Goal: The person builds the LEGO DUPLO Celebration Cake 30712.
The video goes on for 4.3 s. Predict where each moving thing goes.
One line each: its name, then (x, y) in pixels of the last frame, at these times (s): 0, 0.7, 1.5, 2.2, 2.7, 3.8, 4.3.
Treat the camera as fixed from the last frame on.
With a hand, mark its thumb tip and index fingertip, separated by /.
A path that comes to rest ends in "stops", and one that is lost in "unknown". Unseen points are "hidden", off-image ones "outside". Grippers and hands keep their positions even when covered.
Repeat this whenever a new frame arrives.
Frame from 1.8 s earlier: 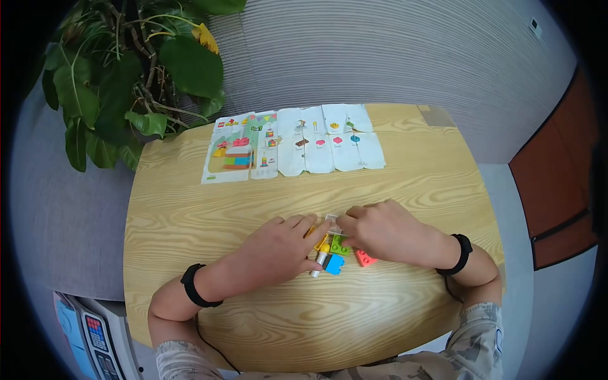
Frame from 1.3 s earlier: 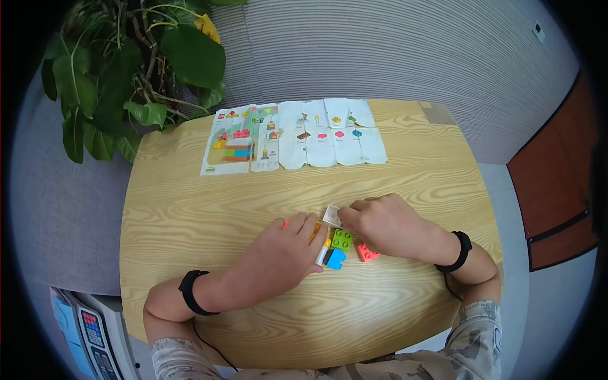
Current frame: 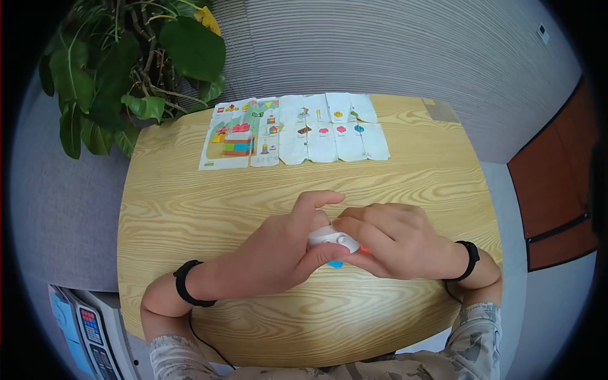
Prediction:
white curved brick: (334, 239) (359, 228) (357, 216) (382, 241) (383, 249) (376, 238) hidden
yellow brick: hidden (315, 230) (323, 219) (329, 226) (310, 241) hidden hidden
left hand: (340, 256)/(334, 202) (317, 265)/(324, 229) (336, 231)/(336, 210) (336, 234)/(339, 225) (341, 251)/(325, 243) (324, 257)/(332, 242) (322, 271)/(317, 238)
right hand: (338, 256)/(340, 221) (365, 240)/(376, 224) (361, 231)/(347, 199) (362, 247)/(357, 221) (363, 249)/(365, 249) (356, 251)/(362, 230) (358, 262)/(359, 234)

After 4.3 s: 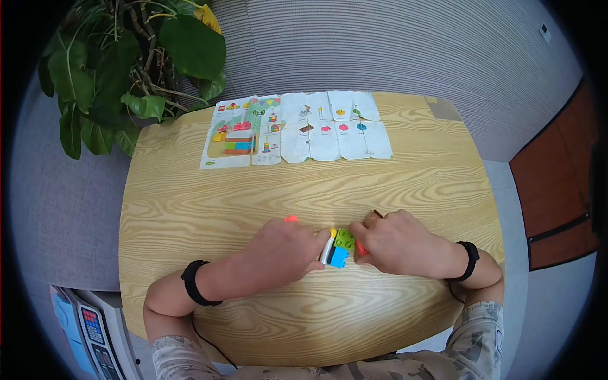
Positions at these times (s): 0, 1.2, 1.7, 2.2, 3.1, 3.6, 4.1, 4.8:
yellow brick: hidden (330, 227) (330, 241) (325, 255) (323, 279) hidden hidden hidden
coral square brick: (361, 249) (356, 230) (355, 254) (348, 272) (346, 285) (317, 264) (318, 271) (317, 257)
brown flat plate: (377, 215) (377, 215) (377, 215) (377, 215) (377, 215) (377, 215) (361, 227) (361, 230)
left hand: (324, 270)/(319, 237) (340, 249)/(346, 209) (338, 277)/(343, 234) (334, 291)/(345, 250) (351, 305)/(348, 261) (321, 268)/(321, 263) (325, 269)/(303, 266) (334, 258)/(312, 256)
right hand: (360, 262)/(361, 234) (346, 251)/(365, 221) (346, 267)/(355, 233) (349, 277)/(343, 252) (354, 278)/(332, 268) (374, 247)/(375, 217) (373, 246)/(382, 219) (368, 243)/(375, 225)

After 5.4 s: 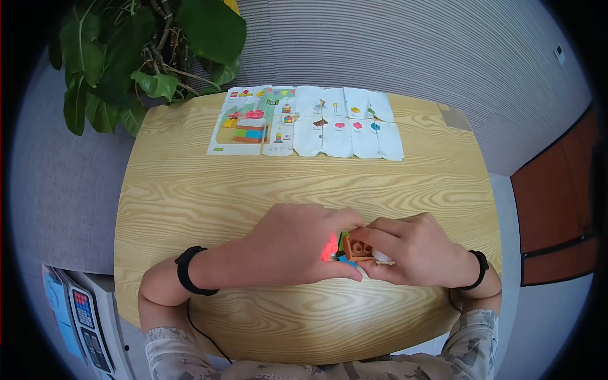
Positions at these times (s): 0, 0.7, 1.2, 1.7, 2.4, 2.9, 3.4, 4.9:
white curved brick: (382, 256) (389, 226) hidden hidden hidden hidden hidden (373, 239)
coral square brick: (330, 248) (322, 211) (323, 214) (318, 210) (309, 204) stops
brown flat plate: (359, 247) (375, 217) (370, 224) (370, 227) (371, 229) (365, 231) hidden hidden
left hand: (355, 272)/(351, 228) (324, 224)/(332, 196) (321, 220)/(330, 202) (314, 219)/(323, 201) (336, 269)/(357, 232) (330, 257)/(348, 240) (327, 253)/(341, 243) (324, 244)/(346, 213)
right hand: (361, 265)/(363, 243) (374, 235)/(379, 215) (371, 241)/(378, 224) (372, 243)/(378, 225) (371, 244)/(375, 226) (367, 247)/(372, 230) (360, 265)/(373, 240) (348, 255)/(346, 219)

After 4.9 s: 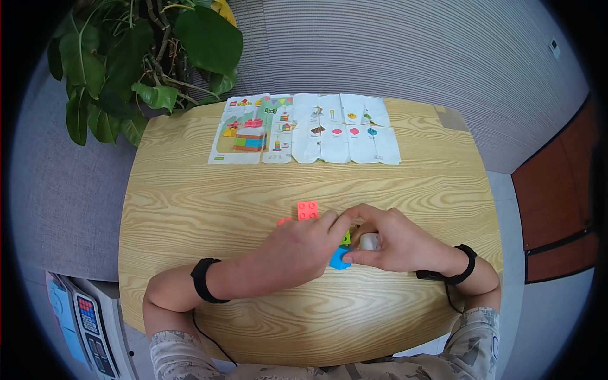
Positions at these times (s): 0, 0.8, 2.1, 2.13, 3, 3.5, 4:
white curved brick: (371, 242) (396, 233) (399, 253) (399, 254) (389, 238) (384, 232) hidden
lime green square brick: (345, 237) (334, 229) (348, 242) (348, 243) (322, 240) (326, 230) (330, 230)
blue rounded brick: (340, 258) (359, 239) (374, 256) (373, 256) (330, 233) (342, 223) (349, 226)
left hand: (323, 248)/(343, 218) (332, 244)/(345, 220) (351, 272)/(362, 217) (352, 272)/(362, 217) (333, 247)/(341, 214) (343, 243)/(350, 205) (349, 250)/(365, 203)
right hand: (346, 258)/(344, 223) (369, 249)/(362, 228) (366, 266)/(372, 235) (365, 266)/(372, 235) (366, 247)/(373, 220) (365, 240)/(369, 221) (364, 249)/(363, 207)

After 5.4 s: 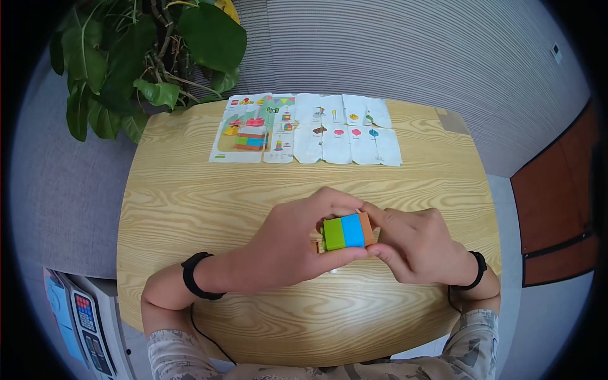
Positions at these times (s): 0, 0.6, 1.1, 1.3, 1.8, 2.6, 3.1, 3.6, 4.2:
white curved brick: hidden (402, 218) (405, 216) (404, 231) (395, 241) (398, 245) (413, 236) (404, 242) (411, 240)
yellow brick: hidden hidden hidden (357, 237) hidden hidden (352, 224) stops
coral square brick: hidden (316, 216) (325, 203) (331, 225) (332, 236) (334, 250) (329, 226) (336, 234) (332, 230)
lime green square brick: (333, 234) (357, 198) (361, 197) (356, 213) (354, 228) (359, 242) (381, 230) (370, 234) (378, 235)
blue rounded brick: (352, 231) (377, 199) (381, 198) (379, 212) (376, 225) (382, 235) (402, 224) (391, 229) (399, 230)
brown flat plate: (367, 228) (388, 201) (390, 200) (389, 211) (385, 223) (390, 232) (360, 226) hidden hidden
left hand: (358, 258)/(358, 201) (329, 240)/(337, 179) (328, 222)/(335, 186) (350, 245)/(355, 197) (352, 248)/(352, 211) (348, 260)/(340, 229) (353, 255)/(349, 207) (360, 256)/(347, 219) (341, 239)/(349, 205)
right hand: (366, 253)/(362, 202) (381, 220)/(377, 190) (381, 218)/(377, 188) (376, 233)/(374, 198) (362, 251)/(364, 210) (358, 262)/(363, 222) (371, 252)/(381, 205) (364, 257)/(369, 214) (370, 258)/(379, 211)

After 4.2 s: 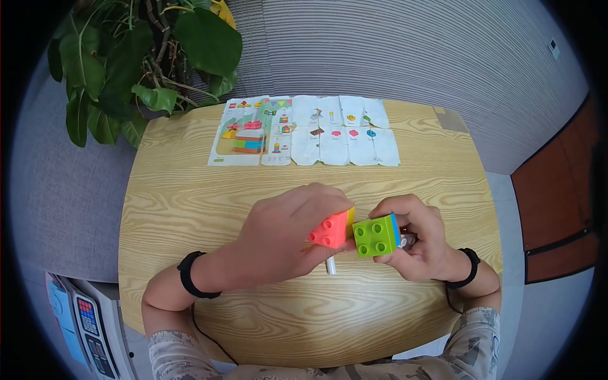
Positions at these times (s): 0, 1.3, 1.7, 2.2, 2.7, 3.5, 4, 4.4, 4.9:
white curved brick: (408, 240) (401, 246) (392, 245) (383, 252) hidden hidden hidden hidden hidden
yellow brick: (350, 221) hidden hidden hidden (332, 230) hidden hidden hidden hidden
coral square brick: (329, 232) (335, 243) (333, 241) (323, 252) (326, 246) (345, 223) (345, 227) (343, 229) (342, 237)
lime green square brick: (374, 237) (369, 243) (363, 240) (350, 251) (352, 247) (366, 221) (365, 225) (363, 226) (362, 232)
blue rounded brick: (395, 231) (390, 235) (380, 228) (370, 248) (369, 242) (384, 220) (382, 223) (380, 225) (378, 229)
brown flat plate: hidden hidden hidden hidden hidden hidden (286, 246) (302, 243) (321, 227)
coral flower piece: hidden hidden hidden (280, 222) hidden hidden hidden hidden (309, 210)
left hand: (339, 241)/(345, 207) (341, 257)/(353, 217) (335, 257)/(342, 222) (362, 270)/(344, 242) (343, 265)/(337, 198) (290, 261)/(294, 232) (281, 270)/(283, 226) (289, 256)/(292, 231) (306, 234)/(308, 225)
right hand: (367, 259)/(375, 212) (358, 264)/(371, 219) (355, 264)/(364, 219) (352, 269)/(347, 231) (364, 254)/(357, 223) (378, 234)/(377, 206) (376, 238)/(378, 212) (375, 240)/(373, 213) (370, 246)/(375, 221)

